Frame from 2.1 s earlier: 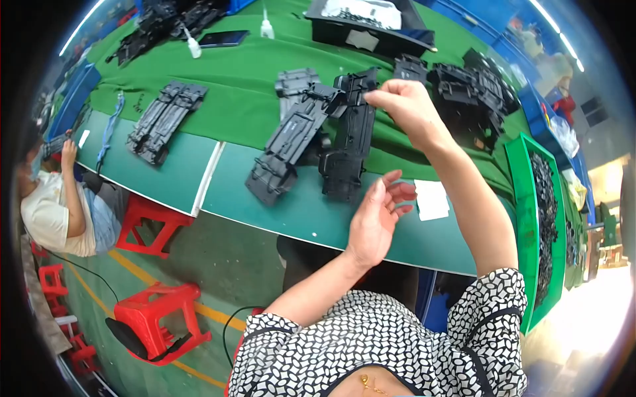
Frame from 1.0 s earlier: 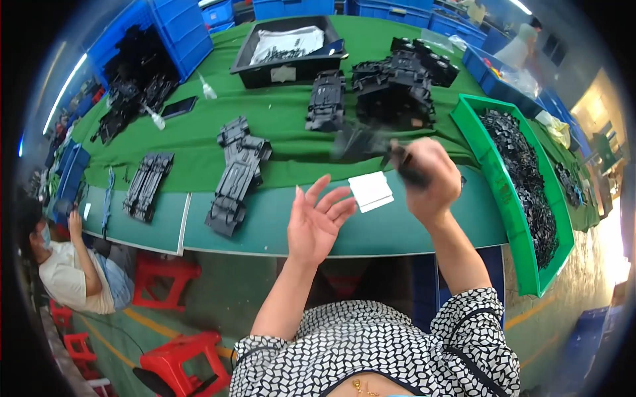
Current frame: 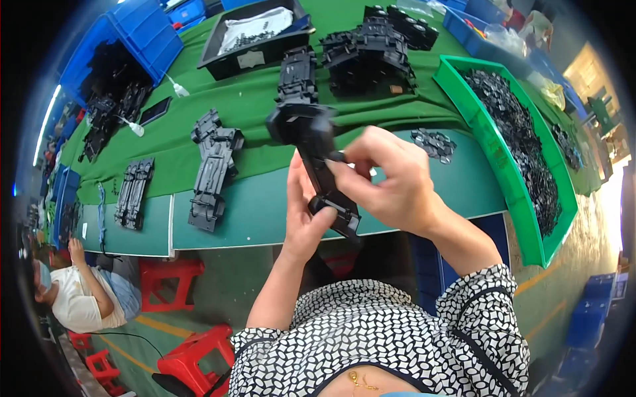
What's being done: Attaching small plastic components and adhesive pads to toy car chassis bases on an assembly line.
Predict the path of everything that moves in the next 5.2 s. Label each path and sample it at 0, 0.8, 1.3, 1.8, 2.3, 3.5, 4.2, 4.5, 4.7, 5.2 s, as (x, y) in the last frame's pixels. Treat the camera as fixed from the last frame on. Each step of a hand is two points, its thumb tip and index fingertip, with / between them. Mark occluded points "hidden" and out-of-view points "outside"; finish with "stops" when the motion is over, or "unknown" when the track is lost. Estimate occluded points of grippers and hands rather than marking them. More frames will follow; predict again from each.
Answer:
black toy car chassis: (320, 169) (277, 176) (290, 181) (287, 181) (282, 183) (283, 180) (282, 181) (283, 181) (285, 182) (275, 178)
small black plastic piece: hidden hidden (439, 149) (419, 154) (348, 157) (347, 159) (346, 160) (348, 158) (348, 158) (348, 200)
left hand: (332, 208)/(295, 155) (273, 195)/(285, 158) (276, 187)/(295, 161) (270, 186)/(291, 159) (268, 188)/(295, 164) (275, 186)/(305, 165) (275, 186)/(305, 164) (265, 185)/(299, 162) (254, 184)/(298, 160) (246, 193)/(295, 160)
right hand: (337, 169)/(349, 165) (446, 152)/(445, 146) (444, 152)/(443, 145) (424, 155)/(421, 152) (362, 157)/(356, 151) (358, 158)/(356, 155) (358, 160)/(356, 155) (359, 161)/(358, 155) (359, 162)/(358, 156) (371, 205)/(355, 193)

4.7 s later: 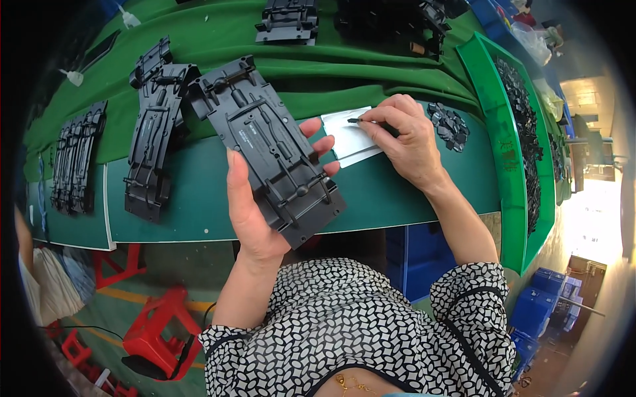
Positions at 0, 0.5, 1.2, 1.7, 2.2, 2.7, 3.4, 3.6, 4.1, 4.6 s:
black toy car chassis: (269, 149) (259, 146) (262, 146) (258, 146) (249, 145) (248, 163) (249, 174) (256, 164) (254, 147) (258, 146)
small black plastic piece: (354, 120) (359, 187) (340, 202) (336, 203) (328, 201) (342, 216) (335, 212) (340, 207) hidden hidden
left hand: (222, 151)/(292, 117) (212, 175)/(289, 117) (223, 188)/(288, 117) (238, 203)/(295, 123) (240, 215)/(300, 129) (223, 267)/(291, 143) (236, 285)/(291, 160) (237, 275)/(300, 156) (205, 161)/(254, 114) (211, 159)/(259, 114)
right hand: (368, 128)/(368, 121) (385, 196)/(376, 184) (363, 217)/(360, 211) (356, 216)/(353, 216) (354, 226)/(350, 217) (355, 221)/(352, 236) (342, 222)/(345, 238) (343, 220)/(341, 235) (457, 131)/(456, 125) (458, 125)/(453, 123)

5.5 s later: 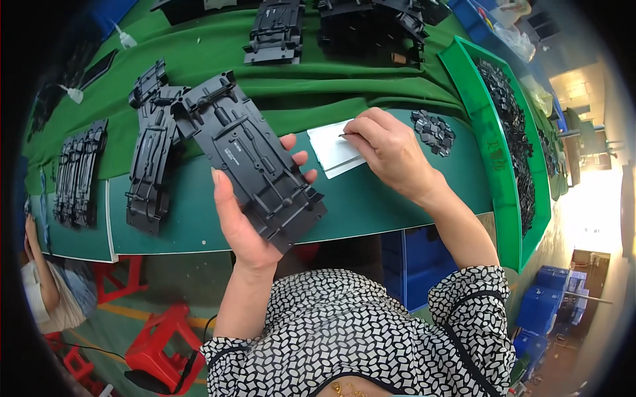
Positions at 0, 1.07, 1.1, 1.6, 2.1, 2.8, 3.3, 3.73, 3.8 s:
small black plastic piece: (343, 135) (337, 131) (337, 129) (337, 132) (336, 137) (304, 240) (292, 240) stops
right hand: (354, 137)/(353, 131) (355, 137)/(345, 129) (352, 134)/(347, 128) (351, 133)/(350, 130) (351, 136)/(351, 131) (334, 245)/(316, 235) (322, 245)/(300, 236) stops

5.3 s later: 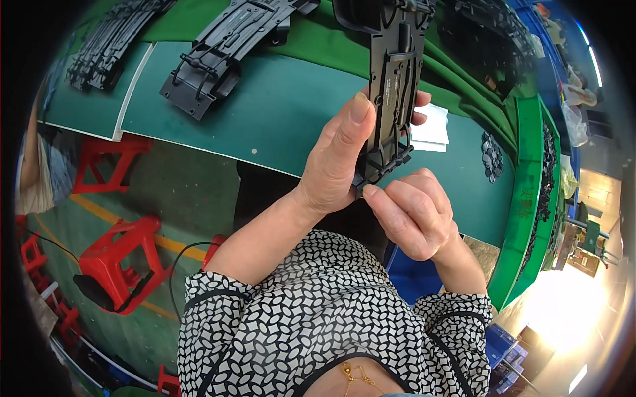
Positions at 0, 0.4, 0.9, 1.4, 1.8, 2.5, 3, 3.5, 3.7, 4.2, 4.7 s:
black toy car chassis: (392, 87) (385, 85) (389, 86) (395, 86) (399, 86) (377, 95) (379, 96) (379, 99) (383, 99) (351, 87) (374, 40)
right hand: (380, 207)/(375, 188) (381, 205)/(377, 184) (385, 207)/(382, 188) (381, 208)/(378, 189) (379, 205)/(376, 186) (378, 212)/(368, 215) (366, 201)/(357, 215) (364, 199)/(356, 214) (364, 196)/(356, 213) (406, 186)/(394, 191) (435, 111)/(424, 110)

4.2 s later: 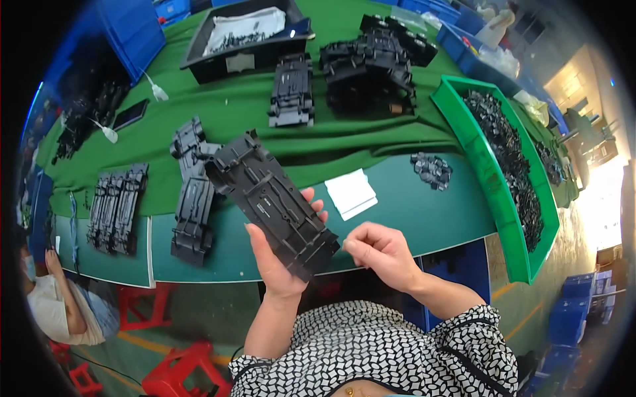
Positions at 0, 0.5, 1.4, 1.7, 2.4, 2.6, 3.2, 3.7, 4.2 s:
black toy car chassis: (273, 206) (282, 154) (293, 88) stops
black toy car chassis: (196, 206) (196, 206) (196, 206) (196, 206) (195, 205) (196, 205) (282, 269) (317, 275) (309, 254)
left hand: (243, 226)/(293, 187) (237, 164)/(286, 142) (353, 202)/(355, 188) (367, 201)/(366, 189) (359, 247)/(394, 210) (356, 250)/(387, 213) (251, 290)/(298, 272) (274, 279)/(348, 270) (262, 267)/(337, 250)
right hand: (344, 250)/(342, 257) (333, 188)/(329, 190) (237, 152)/(237, 151) (241, 146)/(244, 149) (234, 144)/(238, 148) (232, 145)/(236, 150) (301, 189)/(305, 199) (373, 219)/(363, 215) (429, 223)/(426, 219)

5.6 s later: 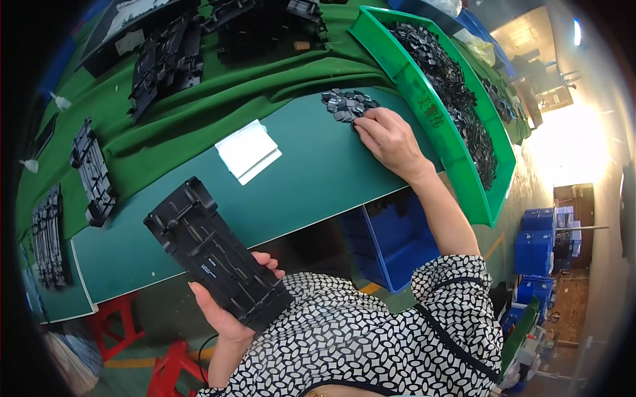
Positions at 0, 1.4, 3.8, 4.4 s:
small black plastic piece: (354, 123) (358, 133) (249, 133) (247, 132)
left hand: (178, 286)/(248, 248) (182, 280)/(250, 243) (179, 272)/(241, 235) (179, 273)/(242, 236)
right hand: (362, 130)/(361, 121) (369, 131)/(362, 121) (259, 133)/(255, 127) (260, 127)/(257, 123)

